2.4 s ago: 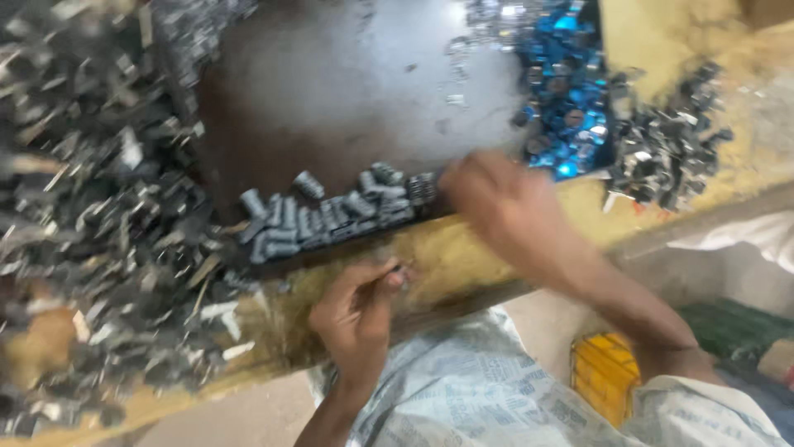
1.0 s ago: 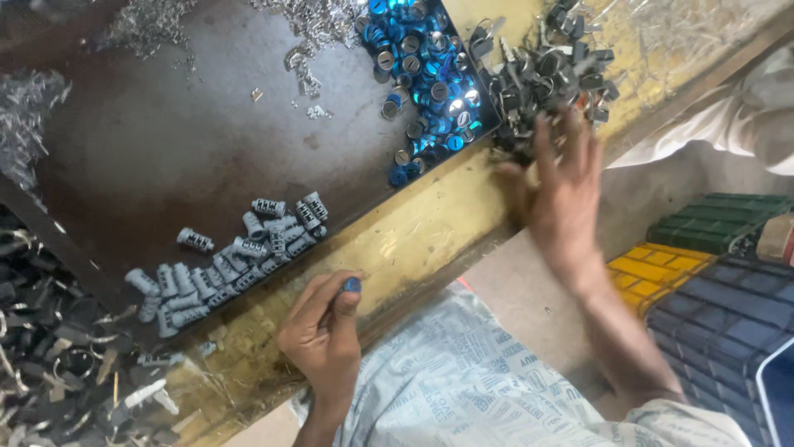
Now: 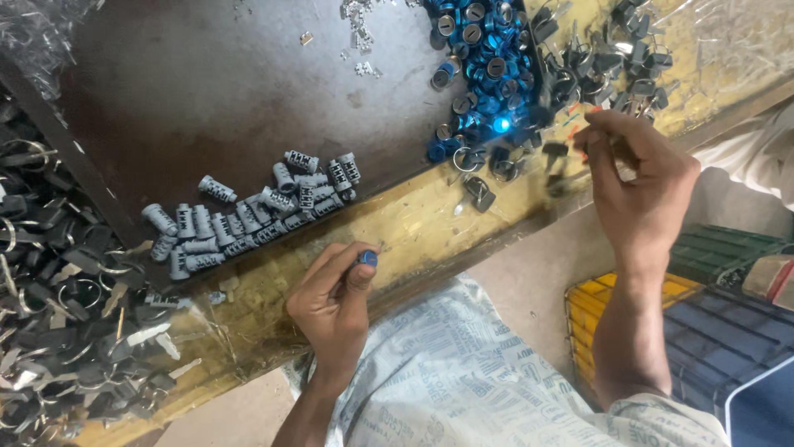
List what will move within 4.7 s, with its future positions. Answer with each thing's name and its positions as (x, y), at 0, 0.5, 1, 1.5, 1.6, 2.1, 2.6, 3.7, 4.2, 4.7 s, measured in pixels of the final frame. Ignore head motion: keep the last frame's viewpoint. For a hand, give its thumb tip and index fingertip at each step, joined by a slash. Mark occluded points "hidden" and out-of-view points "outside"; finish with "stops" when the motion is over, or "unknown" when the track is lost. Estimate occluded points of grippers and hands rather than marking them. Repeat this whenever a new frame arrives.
grey lock cylinder with blue cap: (367, 258) (366, 259) (352, 256) (337, 245) (344, 248) hidden hidden (329, 246) stops
black-headed keys on a ring: (502, 164) (500, 170) (400, 207) (371, 220) (370, 222) (323, 242) (339, 253) (372, 235) stops
left hand: (374, 260)/(372, 244) (373, 260)/(374, 245) (360, 254)/(361, 244) (335, 241)/(339, 230) (340, 242)/(347, 231) (348, 239)/(349, 227) (347, 232)/(345, 219) (324, 240)/(328, 234) (316, 234)/(322, 225) (339, 248)/(352, 235)
right hand: (597, 138)/(595, 122) (506, 188)/(521, 158) (407, 227)/(418, 210) (369, 235)/(391, 229) (369, 243)/(392, 237) (341, 257)/(345, 251) (358, 250)/(366, 237) (377, 41)/(370, 29) (328, 30)/(329, 26) (377, 244)/(359, 240)

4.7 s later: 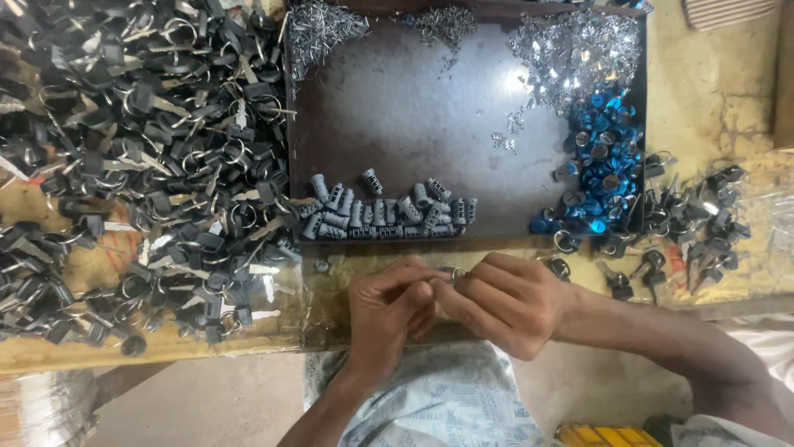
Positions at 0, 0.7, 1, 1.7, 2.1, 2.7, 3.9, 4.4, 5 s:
left hand: (424, 282)/(436, 276) (427, 273)/(433, 278) (411, 282)/(419, 283) (416, 275)/(418, 270) (424, 273)/(422, 273) (420, 274)/(424, 269) (398, 267)/(406, 268) (373, 288)/(382, 293) (374, 303)/(387, 304)
right hand: (458, 292)/(449, 281) (450, 111)/(449, 104) (467, 189)/(460, 184) (438, 267)/(435, 271) (442, 269)/(436, 273) (440, 266)/(432, 258) (432, 111)/(397, 95) (421, 308)/(417, 285) (430, 311)/(448, 300)

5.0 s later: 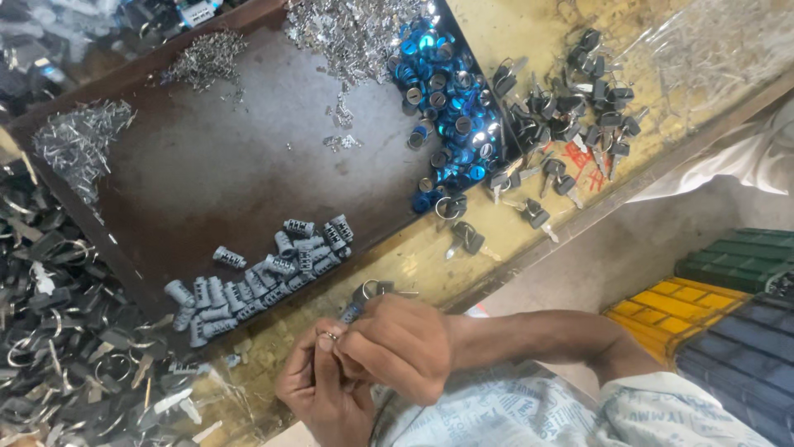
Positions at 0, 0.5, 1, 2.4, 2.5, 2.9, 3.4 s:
left hand: (323, 338)/(337, 331) (323, 329)/(327, 316) (320, 315)/(329, 309) (338, 312)/(352, 326) (340, 305)/(353, 315) (342, 308)/(348, 309) (346, 322)/(352, 325)
right hand: (348, 337)/(350, 324) (360, 326)/(328, 312) (324, 178)/(330, 183) (382, 297)/(361, 282) (385, 294)/(368, 277) (374, 298)/(357, 285) (375, 309)/(361, 297)

